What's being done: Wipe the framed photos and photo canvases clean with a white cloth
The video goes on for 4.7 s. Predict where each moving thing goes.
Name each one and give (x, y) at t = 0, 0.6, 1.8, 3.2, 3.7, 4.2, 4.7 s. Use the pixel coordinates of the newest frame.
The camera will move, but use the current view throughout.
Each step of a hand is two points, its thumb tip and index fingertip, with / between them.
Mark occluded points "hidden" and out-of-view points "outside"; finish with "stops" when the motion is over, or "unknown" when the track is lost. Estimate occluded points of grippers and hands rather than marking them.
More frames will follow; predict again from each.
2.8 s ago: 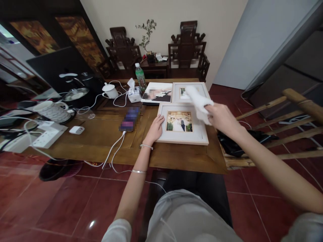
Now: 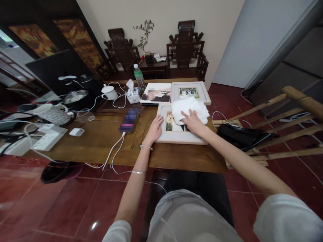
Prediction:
white cloth: (190, 110) (190, 115) (176, 105) (206, 105) (214, 129) (179, 128) (209, 83)
right hand: (188, 122)/(181, 121) (187, 126)/(177, 121) (168, 114)/(167, 114) (200, 114)/(195, 113) (206, 142)/(199, 142) (173, 140)/(165, 138) (203, 103)/(195, 99)

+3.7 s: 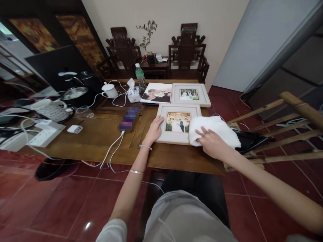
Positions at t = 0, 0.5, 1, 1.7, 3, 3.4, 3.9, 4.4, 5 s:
white cloth: (213, 131) (178, 129) (210, 86) (196, 131) (190, 132) (194, 107) (195, 133) (196, 105) (191, 134)
right hand: (205, 144)/(198, 143) (172, 140)/(165, 138) (204, 105)/(196, 100) (192, 141)/(183, 141) (189, 143)/(176, 141) (190, 118)/(183, 115) (195, 145)/(184, 146) (192, 117)/(184, 112) (191, 146)/(178, 144)

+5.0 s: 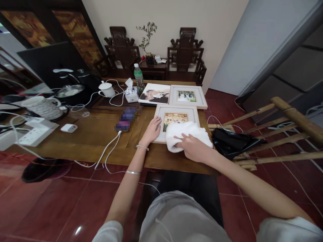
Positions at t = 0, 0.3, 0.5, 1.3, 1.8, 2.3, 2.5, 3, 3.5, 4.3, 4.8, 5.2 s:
white cloth: (188, 135) (189, 112) (190, 108) (181, 120) (180, 119) (175, 122) (174, 110) (200, 106) (208, 128) (209, 132) (178, 135) (208, 139)
right hand: (188, 147)/(175, 145) (187, 124)/(178, 120) (185, 118)/(178, 115) (179, 132)/(168, 127) (177, 130)/(167, 127) (169, 134)/(162, 132) (167, 120)/(164, 119) (193, 114)/(188, 113) (203, 139)/(196, 138) (204, 144)/(196, 141) (167, 145)/(165, 144) (200, 150)/(194, 149)

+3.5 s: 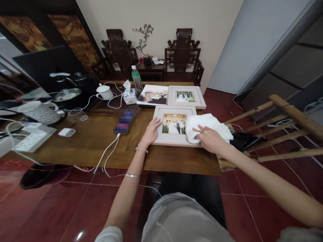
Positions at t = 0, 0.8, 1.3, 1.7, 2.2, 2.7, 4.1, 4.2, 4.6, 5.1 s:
white cloth: (207, 128) (208, 132) (176, 136) (207, 139) (171, 135) (172, 113) (207, 125) (203, 110) (190, 115) (183, 124)
left hand: (155, 128)/(163, 123) (155, 128)/(163, 122) (155, 127)/(162, 122) (156, 127)/(163, 122) (155, 120)/(160, 118) (160, 124)/(160, 116) (155, 128)/(163, 122) (154, 128)/(163, 122) (158, 126)/(163, 122) (158, 124)/(161, 119)
right hand: (203, 139)/(195, 139) (204, 144)/(196, 141) (167, 146)/(164, 145) (200, 151)/(193, 150) (166, 148)/(162, 148) (167, 122)/(163, 120) (214, 125)/(203, 126) (212, 117)/(202, 114) (185, 126)/(182, 125) (182, 135)/(171, 129)

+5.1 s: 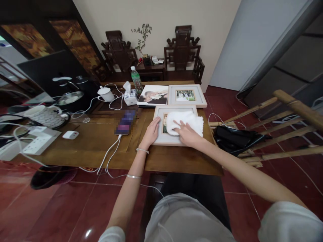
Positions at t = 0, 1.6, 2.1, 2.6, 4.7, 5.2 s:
white cloth: (184, 124) (199, 140) (200, 144) stops
white-framed wedding photo with golden background: (176, 124) hidden (188, 83) (187, 93) stops
right hand: (183, 134)/(172, 129) (201, 153)/(194, 155) (209, 86)/(211, 87) (205, 98)/(207, 99) (194, 161)/(191, 159) (189, 153)/(189, 155)

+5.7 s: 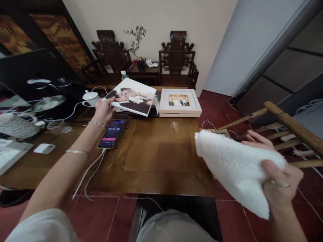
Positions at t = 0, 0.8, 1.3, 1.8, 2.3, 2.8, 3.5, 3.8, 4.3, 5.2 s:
white cloth: (240, 168) (243, 134) (187, 147) (185, 142) (188, 148) (186, 130) (190, 151) (186, 133) (186, 131) (183, 126)
white wedding portrait canvas: (149, 113) (157, 144) (162, 146) (163, 140) (166, 139) (166, 139) (167, 138) stops
right hand: (254, 157)/(248, 152) (236, 142)/(245, 146) (183, 164)/(179, 165) (186, 158)/(175, 156) (195, 165)/(182, 160) (187, 142)/(175, 138) (195, 165)/(180, 162) (189, 144)/(177, 139) (188, 142)/(177, 138) (185, 136)/(173, 130)

